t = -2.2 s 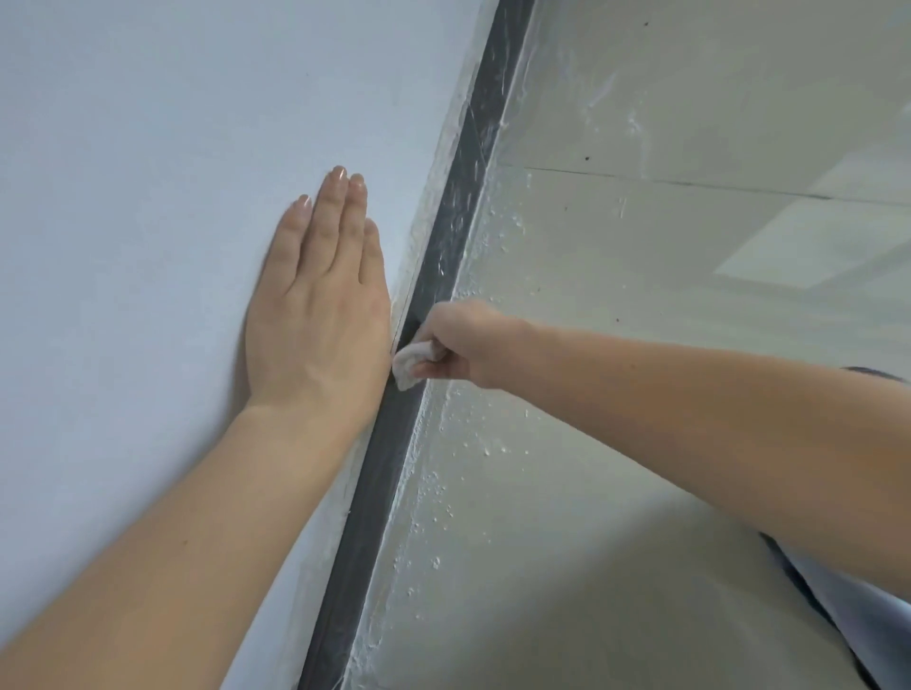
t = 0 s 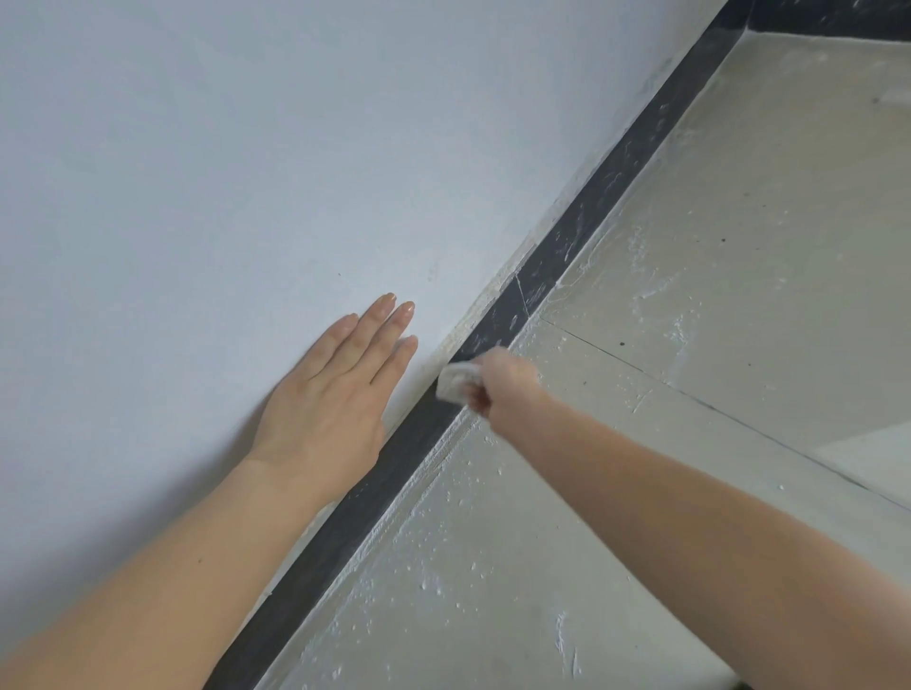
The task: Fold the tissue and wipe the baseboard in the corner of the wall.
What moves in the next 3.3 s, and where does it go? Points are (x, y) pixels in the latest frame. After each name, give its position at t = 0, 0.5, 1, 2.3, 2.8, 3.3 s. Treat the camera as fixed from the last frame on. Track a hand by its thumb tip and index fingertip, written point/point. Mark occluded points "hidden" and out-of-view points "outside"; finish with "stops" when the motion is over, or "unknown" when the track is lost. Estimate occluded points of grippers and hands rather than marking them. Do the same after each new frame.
crumpled white tissue: hidden (401, 454) (506, 341) (536, 300) (605, 220) (614, 238)
left hand: (367, 398)/(396, 330) (371, 388)/(401, 319) (383, 384)/(415, 316) (453, 308)/(467, 242) (517, 209)/(555, 116) (540, 180)/(578, 94)

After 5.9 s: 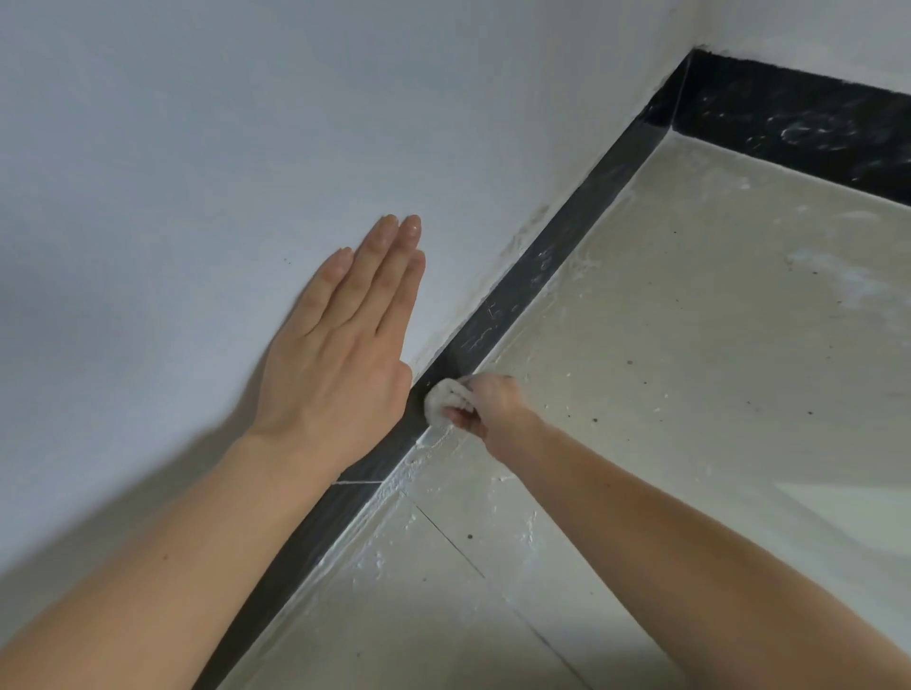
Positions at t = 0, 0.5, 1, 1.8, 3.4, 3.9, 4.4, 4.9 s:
crumpled white tissue: (447, 400) (405, 463) (501, 344) (477, 372) (511, 278) (497, 346) (631, 183) (622, 177)
left hand: (380, 334)/(408, 230) (394, 331)/(411, 229) (400, 324)/(413, 229) (394, 331)/(414, 234) (501, 224)/(522, 149) (516, 211)/(529, 137) (617, 107)/(626, 38) (621, 115)/(639, 41)
right hand: (457, 385)/(454, 385) (416, 465)/(416, 466) (509, 365)/(493, 346) (487, 374)/(472, 372) (537, 275)/(534, 267) (514, 339)/(516, 341) (645, 183)/(647, 184) (656, 151)/(641, 162)

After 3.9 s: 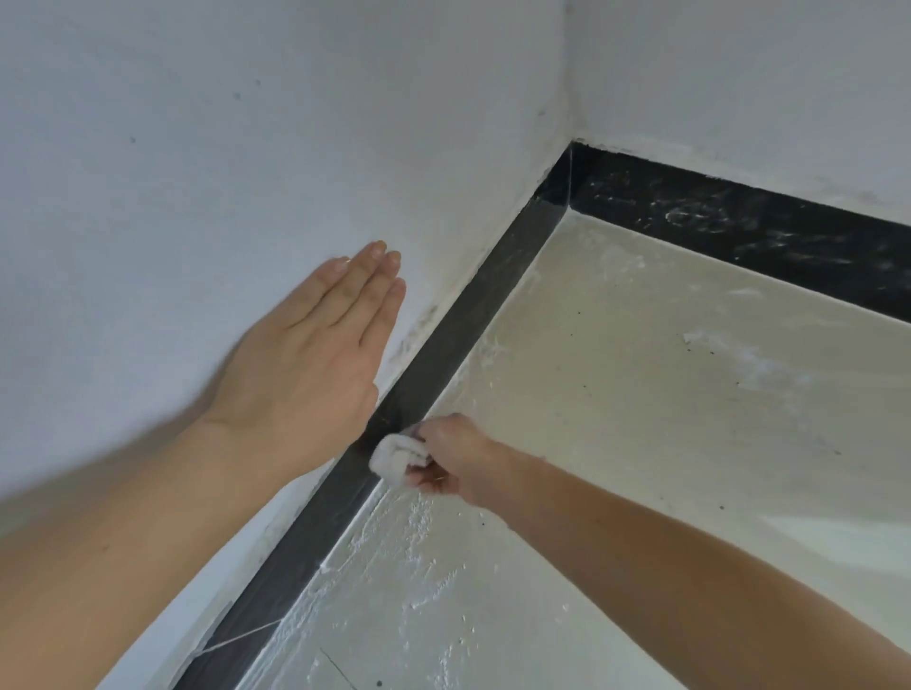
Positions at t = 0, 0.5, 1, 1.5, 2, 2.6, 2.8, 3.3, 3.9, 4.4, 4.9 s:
crumpled white tissue: (396, 455) (523, 272) (523, 258) (556, 190) (569, 177) (572, 216) (563, 214) (487, 340) (418, 419) (374, 473) (583, 231)
left hand: (370, 341)/(386, 256) (481, 217)/(487, 147) (490, 221)/(503, 147) (493, 225)/(509, 150) (494, 224)/(497, 155) (488, 224)/(488, 160) (491, 228)/(494, 165) (486, 224)/(478, 166) (479, 242)/(490, 182) (414, 320)/(434, 272) (493, 282)/(503, 212)
right hand: (417, 443)/(414, 451) (539, 270)/(538, 275) (550, 235)/(541, 241) (553, 205)/(542, 194) (563, 184)/(561, 169) (568, 233)/(564, 229) (558, 220)/(564, 214) (484, 345)/(494, 340) (424, 431)/(414, 430) (390, 493)/(377, 493) (616, 231)/(578, 229)

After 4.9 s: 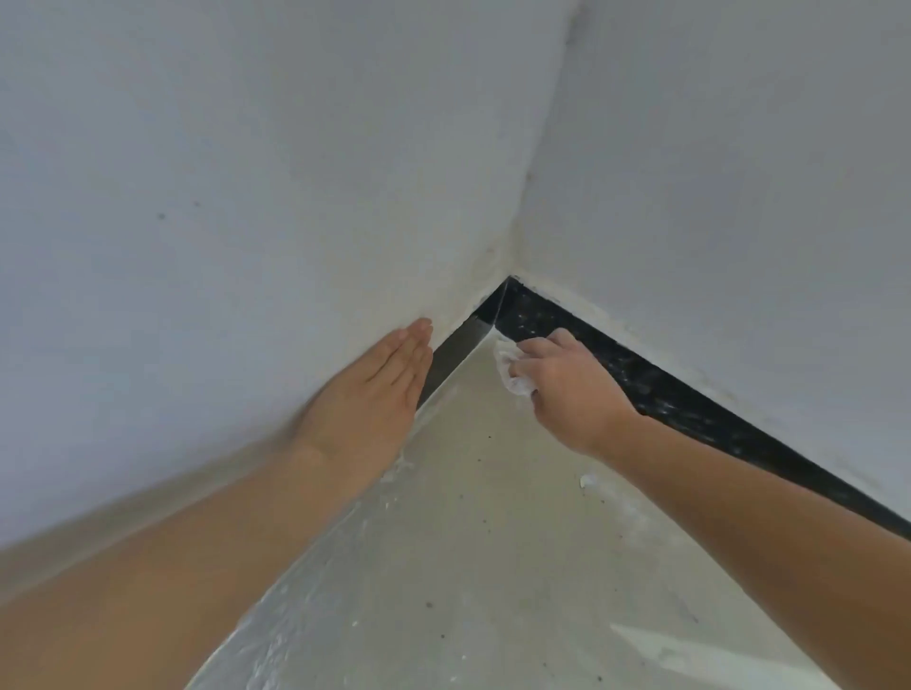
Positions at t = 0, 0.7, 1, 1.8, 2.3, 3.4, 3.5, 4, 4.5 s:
crumpled white tissue: (510, 366) (540, 333) (517, 286) (546, 335) (481, 336) (494, 320) (509, 294) (582, 354) (501, 327)
left hand: (416, 407)/(441, 340) (410, 399)/(422, 335) (435, 392)/(447, 327) (446, 399)/(458, 325) (451, 399)/(452, 322) (463, 396)/(460, 323) (463, 397)/(463, 322) (448, 397)/(454, 324) (452, 399)/(457, 324)
right hand: (540, 375)/(505, 361) (559, 369)/(542, 377) (535, 337)/(536, 330) (540, 385)/(525, 376) (488, 332)/(478, 333) (535, 349)/(525, 353) (535, 346)/(535, 350) (584, 407)/(573, 403) (525, 344)/(517, 347)

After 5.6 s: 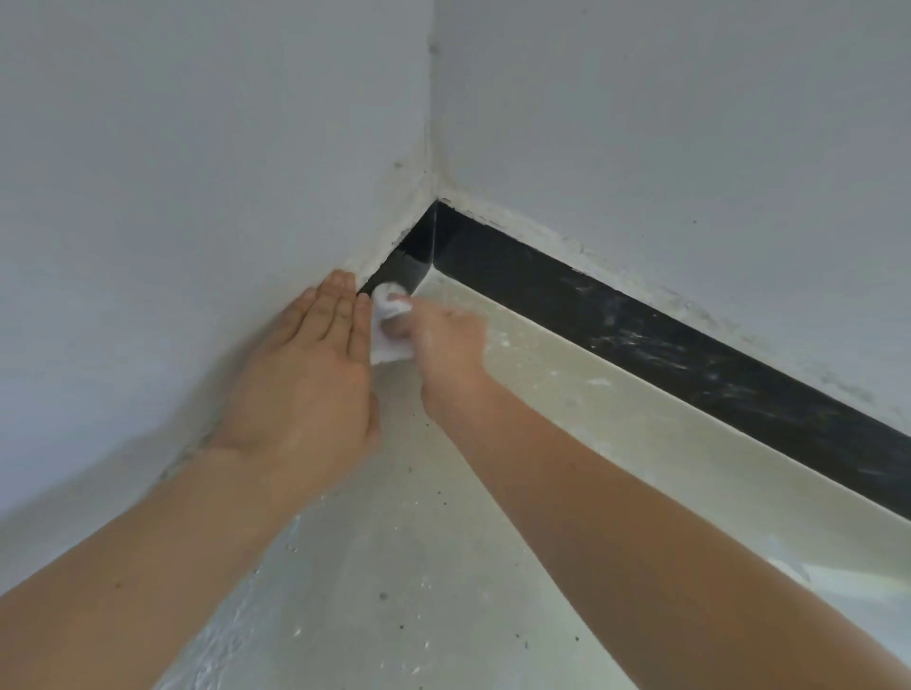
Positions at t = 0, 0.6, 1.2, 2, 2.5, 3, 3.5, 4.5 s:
crumpled white tissue: (389, 322) (398, 298) (358, 383) (552, 349) (473, 239) (650, 345) (536, 285) (670, 345)
left hand: (358, 376)/(331, 318) (344, 372)/(324, 311) (185, 377)/(198, 295) (342, 334)/(351, 241) (334, 332)/(337, 228) (325, 334)/(340, 227) (336, 330)/(341, 235) outside
right hand: (393, 326)/(392, 315) (394, 296)/(392, 290) (360, 382)/(367, 348) (581, 357)/(542, 356) (498, 293)/(485, 284) (689, 406)/(664, 392) (554, 343)/(536, 332) (661, 408)/(640, 393)

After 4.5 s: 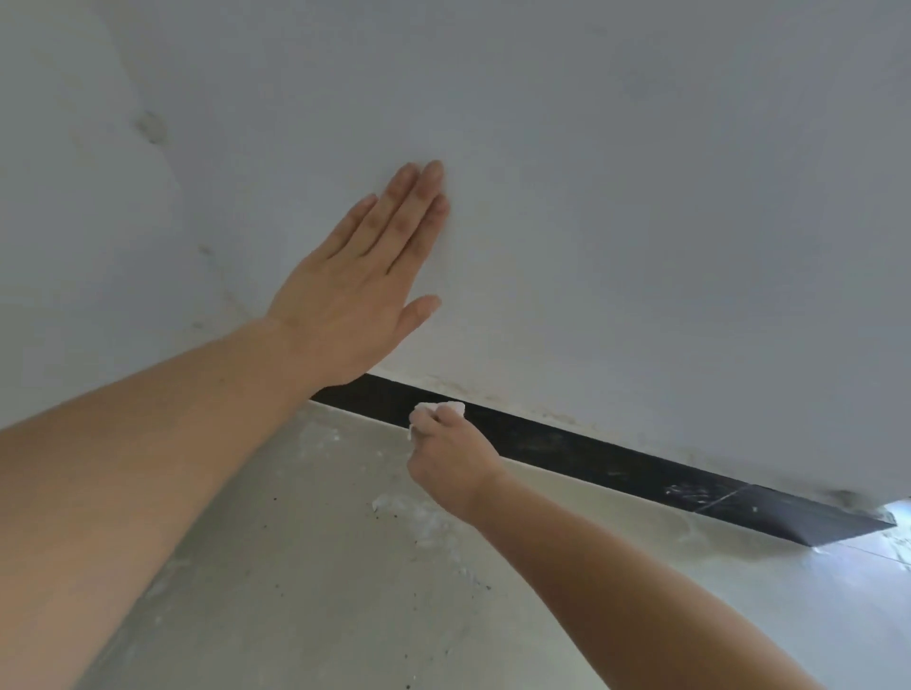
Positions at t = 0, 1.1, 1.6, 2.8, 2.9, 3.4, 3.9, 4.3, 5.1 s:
crumpled white tissue: (437, 413) (474, 425) (616, 477) (591, 460) (593, 463) (661, 492) (747, 517) (863, 580) (774, 543)
left hand: (437, 289)/(437, 187) (487, 305)/(432, 193) (494, 309)/(532, 214) (649, 306)/(733, 273) (660, 304)/(734, 274) (703, 353)/(843, 330) (682, 384)/(846, 324) (700, 390)/(847, 320) (703, 411)/(838, 335)
right hand: (436, 462)/(427, 454) (503, 503)/(501, 496) (610, 533)/(597, 524) (611, 522)/(606, 526) (625, 516)/(621, 520) (694, 573)/(691, 571) (759, 563)/(754, 571) (855, 577)/(877, 559) (770, 539)/(780, 538)

